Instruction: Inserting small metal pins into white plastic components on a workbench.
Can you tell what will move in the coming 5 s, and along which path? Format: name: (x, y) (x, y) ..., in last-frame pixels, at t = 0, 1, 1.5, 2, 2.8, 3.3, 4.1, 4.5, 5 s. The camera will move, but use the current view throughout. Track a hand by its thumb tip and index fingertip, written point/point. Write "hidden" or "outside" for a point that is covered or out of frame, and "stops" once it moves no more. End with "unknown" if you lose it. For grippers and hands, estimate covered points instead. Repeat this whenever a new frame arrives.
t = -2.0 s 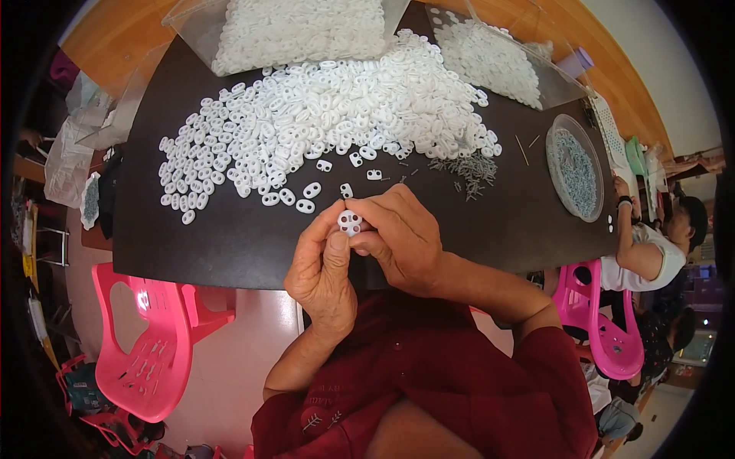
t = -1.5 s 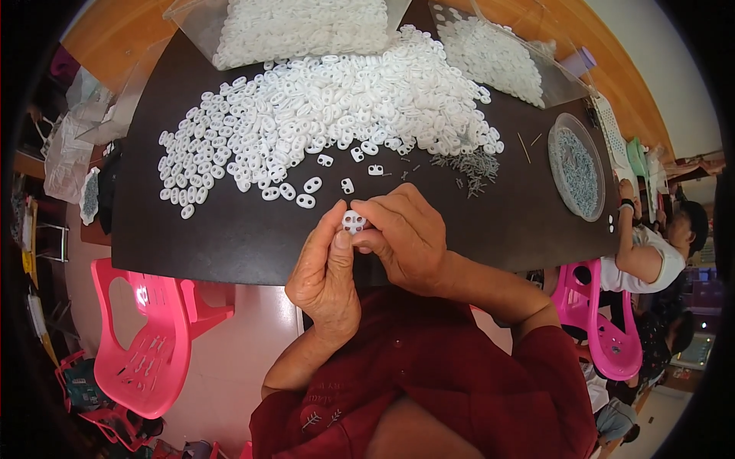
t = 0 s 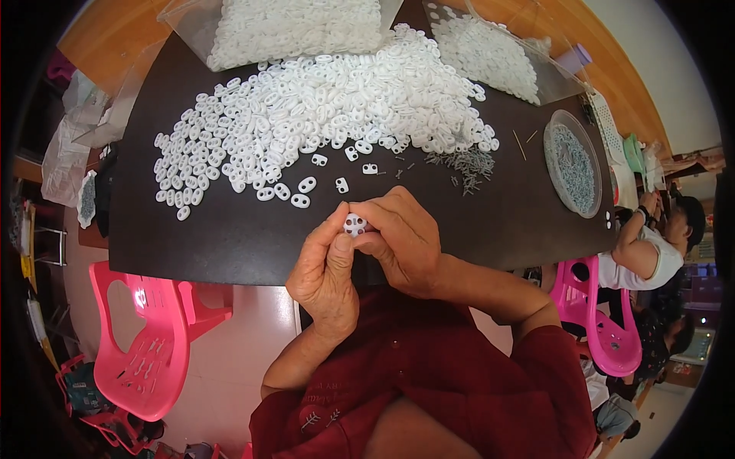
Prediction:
white oval two-hole plastic shell: (355, 221) (350, 226) (349, 229) (342, 220) (350, 210) (364, 189) hidden hidden (378, 226)
small white two-hole plastic insert: (355, 231) (350, 234) (349, 236) (343, 231) (347, 225) (343, 221) (348, 220) (345, 214) (348, 214)
right hand: (355, 240)/(358, 204) (352, 237)/(353, 211) (353, 237)/(358, 215) (359, 216)/(356, 210) (364, 207)/(364, 211) (377, 186)/(381, 187) (363, 211)/(372, 212) (356, 207)/(360, 209) (364, 205)/(362, 204)

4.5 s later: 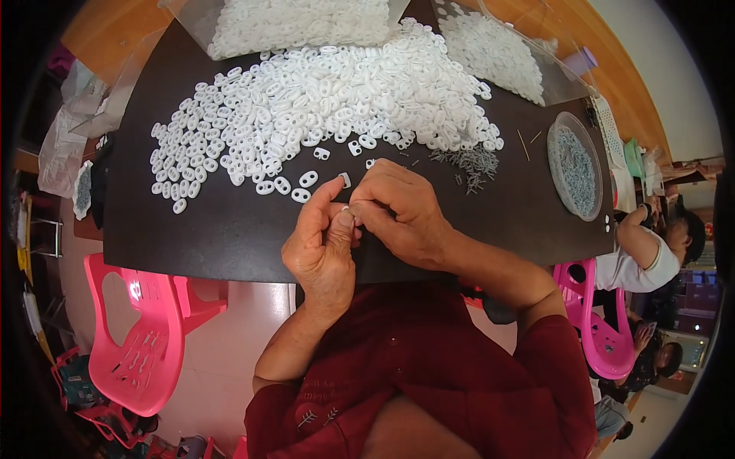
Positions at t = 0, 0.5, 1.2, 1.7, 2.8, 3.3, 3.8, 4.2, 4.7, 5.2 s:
white oval two-hole plastic shell: hidden (382, 223) (382, 223) (382, 223) (366, 200) (372, 195) (362, 193) (354, 193) (350, 194) (349, 197)
left hand: (348, 209)/(339, 180) (349, 209)/(339, 184) (345, 210)/(332, 184) (341, 205)/(328, 176) (336, 200)/(336, 188) (343, 204)/(343, 195) (342, 209)/(336, 191) (344, 208)/(336, 190) (340, 209)/(330, 189) (341, 209)/(330, 191)
right hand: (360, 204)/(364, 206) (368, 201)/(366, 201) (356, 207)/(360, 206) (372, 196)/(366, 187) (369, 206)/(368, 195) (373, 199)/(364, 181) (369, 183)/(358, 182) (361, 185)/(352, 182) (357, 187)/(350, 185) (364, 194)/(352, 186)

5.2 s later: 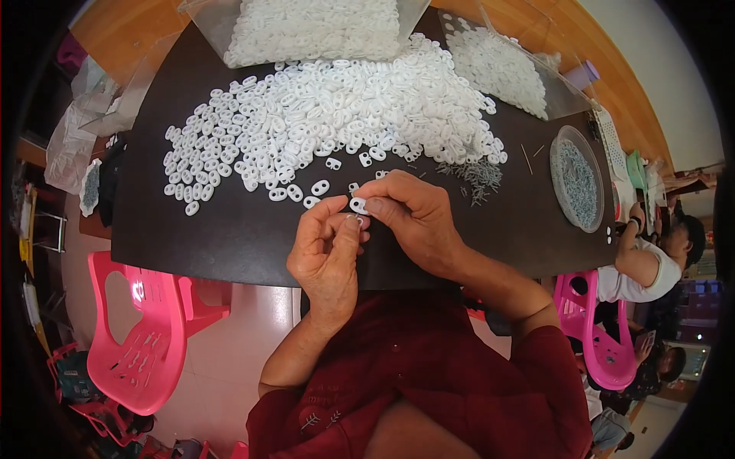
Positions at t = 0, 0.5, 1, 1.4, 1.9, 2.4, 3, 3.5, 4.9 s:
white oval two-hole plastic shell: (359, 205) (357, 210) (360, 209) (361, 212) (359, 215) (354, 218) (356, 220) (353, 220) (352, 228)
small white two-hole plastic insert: (357, 220) (357, 220) (360, 218) (362, 224) (360, 225) (355, 227) (357, 229) (354, 229) (352, 238)
left hand: (351, 217)/(341, 200) (352, 217)/(344, 196) (349, 215)/(346, 195) (352, 222)/(348, 197) (348, 229)/(347, 206) (347, 233)/(338, 203) (349, 234)/(341, 206) (348, 234)/(339, 207) (343, 239)/(337, 214)
right hand: (374, 203)/(363, 195) (373, 208)/(362, 200) (368, 224)/(360, 192) (366, 229)/(365, 199) (362, 231)/(362, 202) (359, 237)/(359, 203) (364, 231)/(362, 204) (361, 232)/(359, 204) (361, 235)/(352, 211)

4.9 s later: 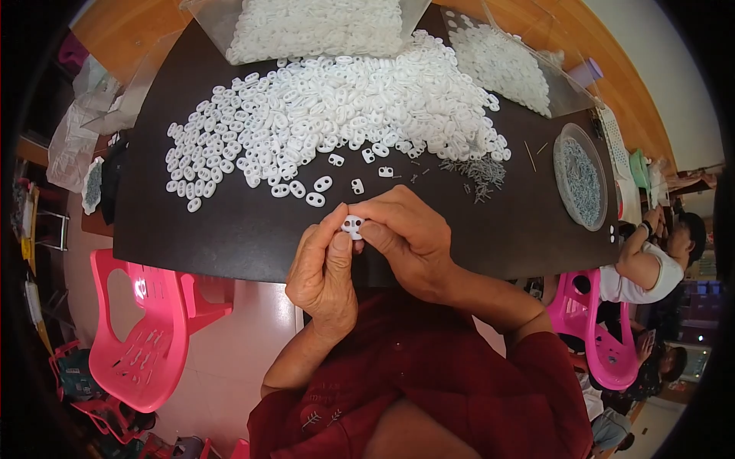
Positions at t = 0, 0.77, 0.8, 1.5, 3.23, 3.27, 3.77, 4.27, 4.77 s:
white oval two-hole plastic shell: (354, 224) (353, 218) (353, 218) (358, 220) (354, 218) (354, 218) (356, 218) (366, 211) hidden
right hand: (363, 232)/(354, 208) (365, 221)/(355, 208) (366, 220)/(356, 208) (371, 220)/(364, 209) (367, 214)/(366, 217) (368, 214)/(366, 218) (368, 214)/(366, 213) (379, 204)/(366, 198) (367, 226)/(362, 225)

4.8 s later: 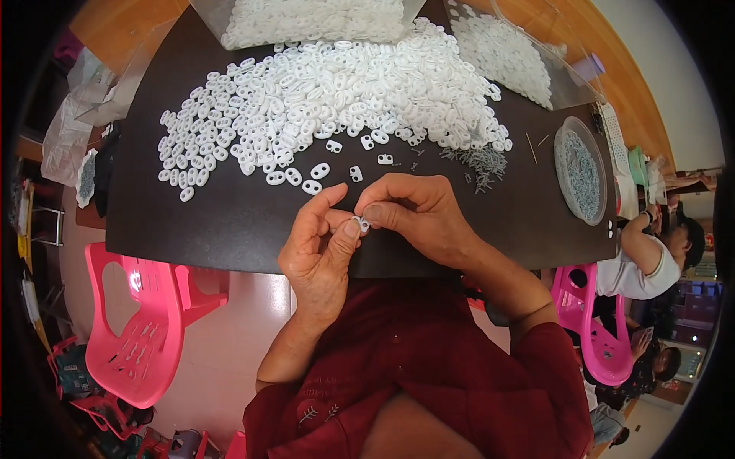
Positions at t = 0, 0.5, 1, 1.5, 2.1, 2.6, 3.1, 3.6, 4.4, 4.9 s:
white oval two-hole plastic shell: hidden hidden hidden (369, 197) (364, 209) (358, 198) (353, 199) stops
small white two-hole plastic insert: (361, 226) (362, 227) (366, 228) (359, 216) (362, 221) (361, 221) (357, 218) (357, 218) (352, 217) (351, 214)
left hand: (357, 222)/(340, 188) (360, 223)/(342, 188) (363, 222)/(344, 186) (353, 214)/(334, 179) (358, 217)/(344, 184) (353, 218)/(341, 186) (346, 217)/(333, 186) stops
right hand: (366, 215)/(360, 215) (364, 212)/(362, 211) (365, 211)/(371, 213) (373, 201)/(363, 192) (369, 213)/(360, 207) (368, 196)/(363, 188) (362, 191)/(359, 188) (363, 197)/(358, 190) (363, 203)/(360, 196) (359, 223)/(356, 197)

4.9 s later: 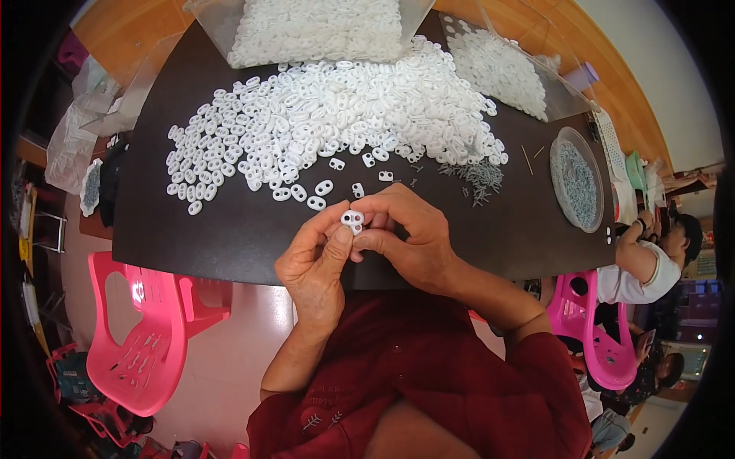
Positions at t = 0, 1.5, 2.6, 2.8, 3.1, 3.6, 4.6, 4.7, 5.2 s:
white oval two-hole plastic shell: (353, 218) (348, 225) (348, 236) (349, 237) (348, 240) (353, 222) hidden hidden hidden
small white two-hole plastic insert: (354, 228) (350, 234) (349, 245) (349, 246) hidden hidden hidden hidden hidden
left hand: (346, 227)/(344, 204) (339, 238)/(336, 215) (341, 250)/(335, 223) (342, 251)/(334, 222) (338, 250)/(333, 225) (345, 232)/(341, 205) (353, 205)/(365, 188) (358, 203)/(364, 194) (349, 197)/(356, 196)
right hand: (361, 237)/(359, 213) (355, 240)/(357, 210) (351, 253)/(355, 224) (351, 253)/(356, 223) (347, 251)/(355, 225) (358, 234)/(363, 207) (467, 128)/(460, 123) (432, 164)/(427, 159) (395, 186)/(402, 186)

